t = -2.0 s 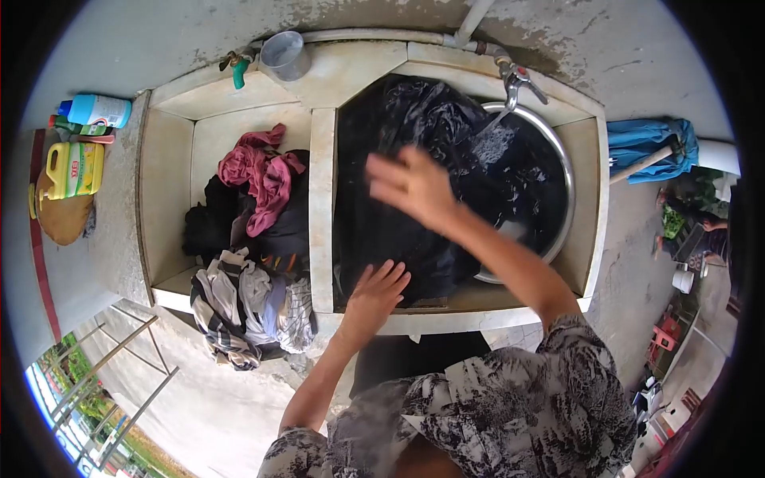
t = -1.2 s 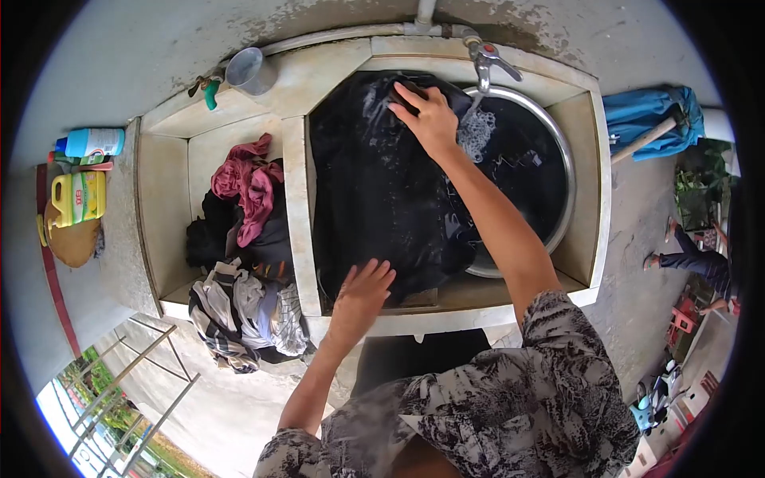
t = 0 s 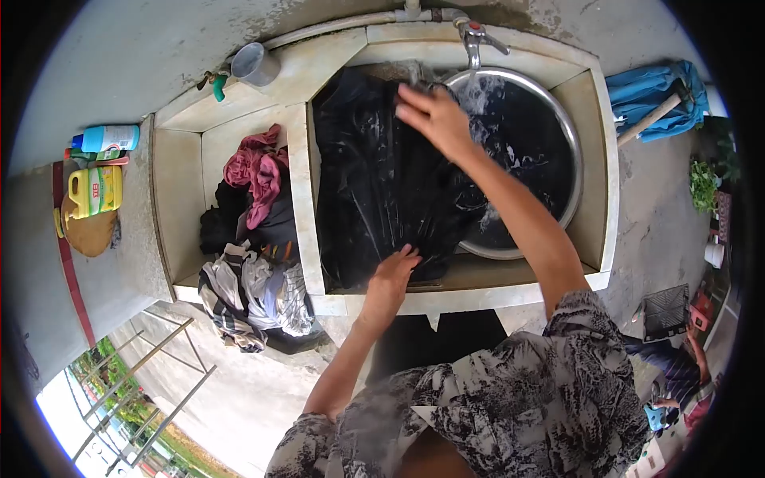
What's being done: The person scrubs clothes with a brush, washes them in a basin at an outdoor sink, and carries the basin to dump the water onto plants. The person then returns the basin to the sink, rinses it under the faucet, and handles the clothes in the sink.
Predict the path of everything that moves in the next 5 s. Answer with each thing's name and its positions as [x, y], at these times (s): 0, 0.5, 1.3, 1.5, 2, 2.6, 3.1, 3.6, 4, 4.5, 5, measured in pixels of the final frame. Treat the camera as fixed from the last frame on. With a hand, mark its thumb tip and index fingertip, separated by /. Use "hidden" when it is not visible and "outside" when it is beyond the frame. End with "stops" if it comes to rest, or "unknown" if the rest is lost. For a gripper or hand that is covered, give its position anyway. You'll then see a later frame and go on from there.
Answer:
black garment: [388, 185] [373, 180] [391, 178] [394, 181] [400, 208] [402, 215] [395, 204] [373, 212] [403, 216] [516, 187] [505, 151]
brown scrub brush: [418, 96] hidden hidden hidden [353, 122] [353, 180] [347, 114] [365, 88] stops
left hand: [408, 269]/[417, 257] [407, 268]/[416, 255] [440, 231]/[441, 196] [405, 238]/[408, 215] [410, 271]/[413, 256] [407, 276]/[413, 255] [407, 278]/[411, 255] [399, 280]/[383, 256] [430, 253]/[373, 230] [502, 192]/[484, 158] [503, 164]/[492, 147]
right hand: [404, 113]/[407, 92] [389, 183]/[384, 154] [477, 139]/[484, 127] [474, 129]/[479, 116] [352, 138]/[347, 116] [355, 207]/[340, 186] [344, 136]/[335, 117] [361, 137]/[358, 99] [378, 164]/[378, 144] [541, 168]/[544, 148] [517, 146]/[522, 131]

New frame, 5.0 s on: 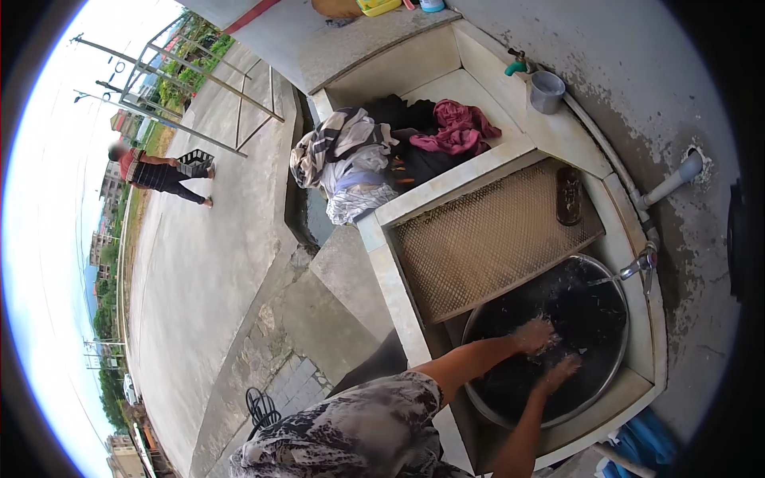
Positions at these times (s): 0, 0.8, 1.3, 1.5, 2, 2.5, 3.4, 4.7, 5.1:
black garment: [556, 347] [556, 371] [553, 356] [549, 342] [551, 345] [555, 366] [545, 337] [532, 349] hidden
left hand: [544, 349]/[556, 333] [569, 426]/[586, 405] [537, 337]/[560, 311] [532, 354]/[554, 331] [543, 338]/[554, 327] [551, 365]/[547, 359] [522, 276]/[528, 238] [494, 304]/[521, 283] [508, 400]/[566, 324]
right hand: [564, 355]/[578, 355] [579, 389]/[572, 376] [572, 373]/[601, 344] [553, 344]/[576, 326] [569, 335]/[583, 333] [559, 384]/[598, 371] [536, 337]/[548, 332] [592, 385]/[592, 383] unknown

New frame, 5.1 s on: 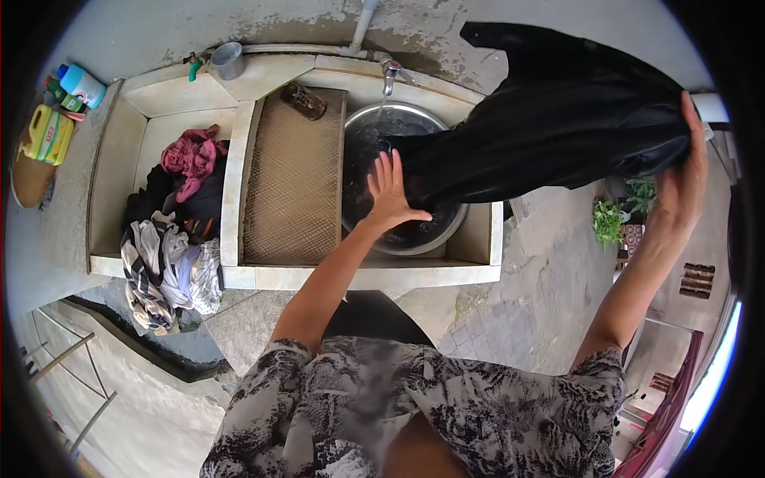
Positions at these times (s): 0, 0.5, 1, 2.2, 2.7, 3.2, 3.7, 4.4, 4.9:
black garment: [556, 125] [458, 161] [395, 182] [458, 139] [110, 110] [123, 202] [134, 195] stops
stainless steel basin: [400, 179] [400, 179] [400, 179] [400, 179] [398, 179] [404, 180] [401, 178] [403, 172] [417, 173]
left hand: [430, 218]/[393, 152] [402, 205]/[387, 180] [385, 213]/[385, 198] [485, 139]/[487, 111] unknown
right hand: [689, 107]/[677, 88] [503, 120]/[497, 127] [403, 172]/[404, 154] [440, 217]/[439, 209] [433, 228]/[453, 216] [442, 225]/[453, 226] [450, 218]/[448, 221] [466, 210]/[470, 203] [478, 174]/[481, 170]

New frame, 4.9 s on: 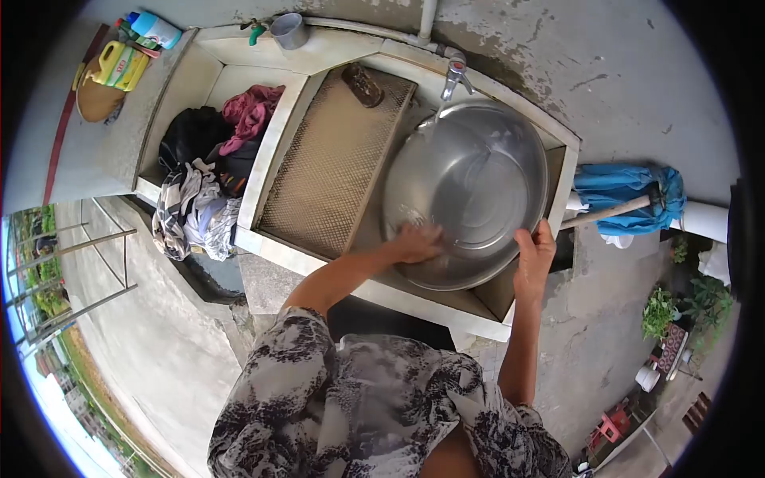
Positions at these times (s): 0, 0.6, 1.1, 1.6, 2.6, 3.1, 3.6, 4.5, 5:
stainless steel basin: [466, 195] [460, 181] [469, 202] [463, 190] [450, 191] [454, 185] [452, 184] [452, 190] [444, 184]
left hand: [436, 250]/[438, 228] [427, 232]/[433, 208] [426, 204]/[435, 177] [422, 216]/[422, 186] [476, 80]/[476, 72] [421, 235]/[435, 222] [416, 195]/[434, 168] [427, 148]/[456, 136] [407, 143]/[408, 116]
right hand: [517, 227]/[522, 223] [467, 274]/[474, 268] [517, 253]/[529, 259] [502, 236]/[518, 236] [507, 240]/[514, 239] [548, 207]/[563, 193] [513, 259]/[545, 244] [510, 270]/[540, 254] [528, 246]/[552, 230]

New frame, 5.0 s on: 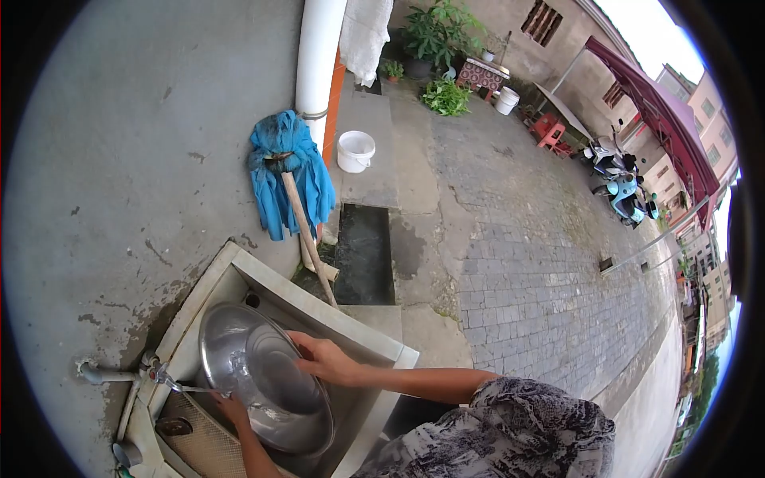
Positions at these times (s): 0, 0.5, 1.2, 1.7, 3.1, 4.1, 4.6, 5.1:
stainless steel basin: [267, 376] [287, 382] [341, 364] [521, 291] [552, 174] [545, 107] [543, 92] [528, 63]
left hand: [230, 395]/[205, 388] [228, 391]/[212, 390] [177, 392]/[176, 385] [209, 391]/[198, 398] [450, 140]/[442, 143] [498, 86]/[496, 89] [530, 82]/[531, 89] [520, 62]/[520, 67]
right hand: [298, 364]/[288, 330] [317, 351]/[314, 343] [442, 338]/[437, 329] [567, 332]/[562, 328] [567, 187]/[567, 190] [553, 112]/[554, 113] [554, 95]/[555, 97] [540, 68]/[540, 69]

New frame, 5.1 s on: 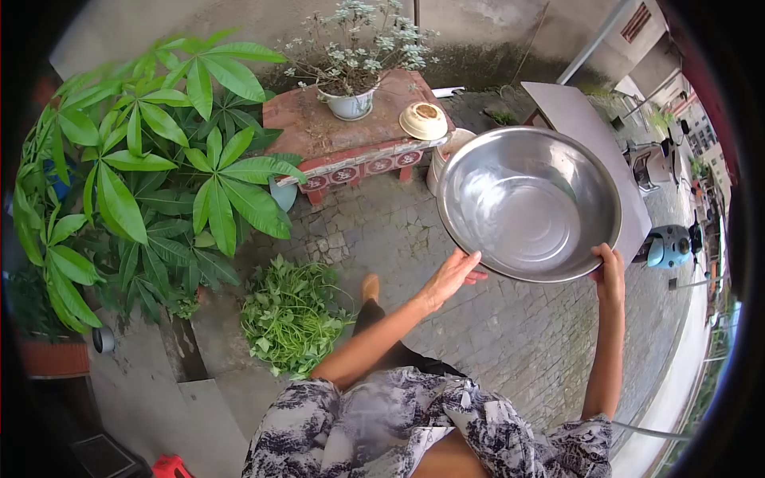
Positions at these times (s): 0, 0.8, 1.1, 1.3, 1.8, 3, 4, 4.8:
stainless steel basin: [528, 204] [467, 126] [506, 169] [529, 166] [500, 25] outside outside outside
left hand: [477, 252]/[477, 253] [431, 154]/[432, 162] [466, 201]/[470, 209] [458, 199]/[462, 205] [331, 249]/[334, 254] [308, 300]/[312, 303] [309, 303]/[314, 307] [312, 304]/[317, 308]
right hand: [596, 249]/[593, 248] [536, 168]/[533, 167] [573, 203]/[572, 207] [599, 183]/[596, 187] [594, 18]/[592, 24] outside outside outside

